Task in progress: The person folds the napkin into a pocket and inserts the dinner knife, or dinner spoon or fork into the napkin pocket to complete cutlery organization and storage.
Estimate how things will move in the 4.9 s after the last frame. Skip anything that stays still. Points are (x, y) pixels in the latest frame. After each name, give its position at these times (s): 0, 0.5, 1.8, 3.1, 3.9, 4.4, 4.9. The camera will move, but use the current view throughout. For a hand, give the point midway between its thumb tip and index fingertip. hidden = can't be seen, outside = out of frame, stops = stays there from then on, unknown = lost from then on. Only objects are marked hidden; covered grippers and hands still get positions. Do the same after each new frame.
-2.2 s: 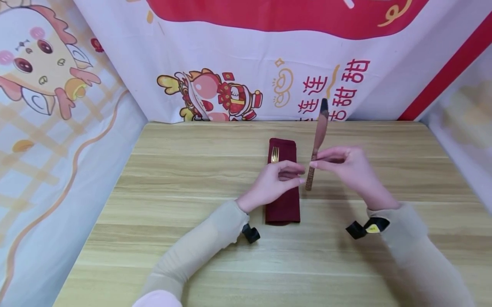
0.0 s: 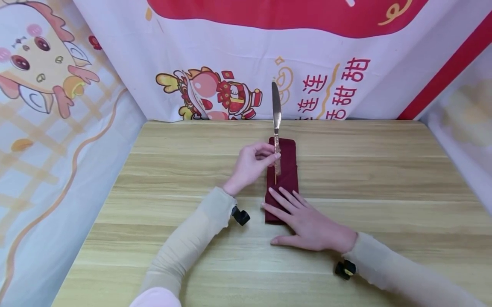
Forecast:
gold dinner knife: (277, 130) (281, 137) (283, 145) (286, 161) stops
left hand: (274, 153) (278, 157) (281, 159) (283, 167) stops

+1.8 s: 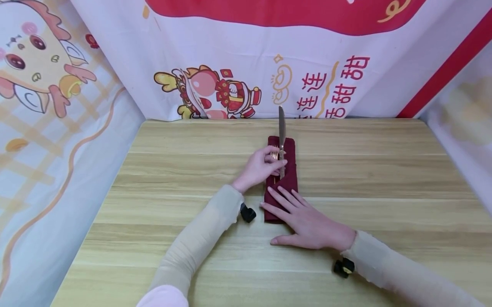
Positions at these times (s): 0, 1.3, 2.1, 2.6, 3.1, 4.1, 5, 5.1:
gold dinner knife: (282, 144) (285, 159) (281, 162) (280, 158) (282, 161) (285, 165) stops
left hand: (280, 158) (282, 166) (279, 167) (278, 164) (280, 167) (280, 169) (272, 159) (270, 157)

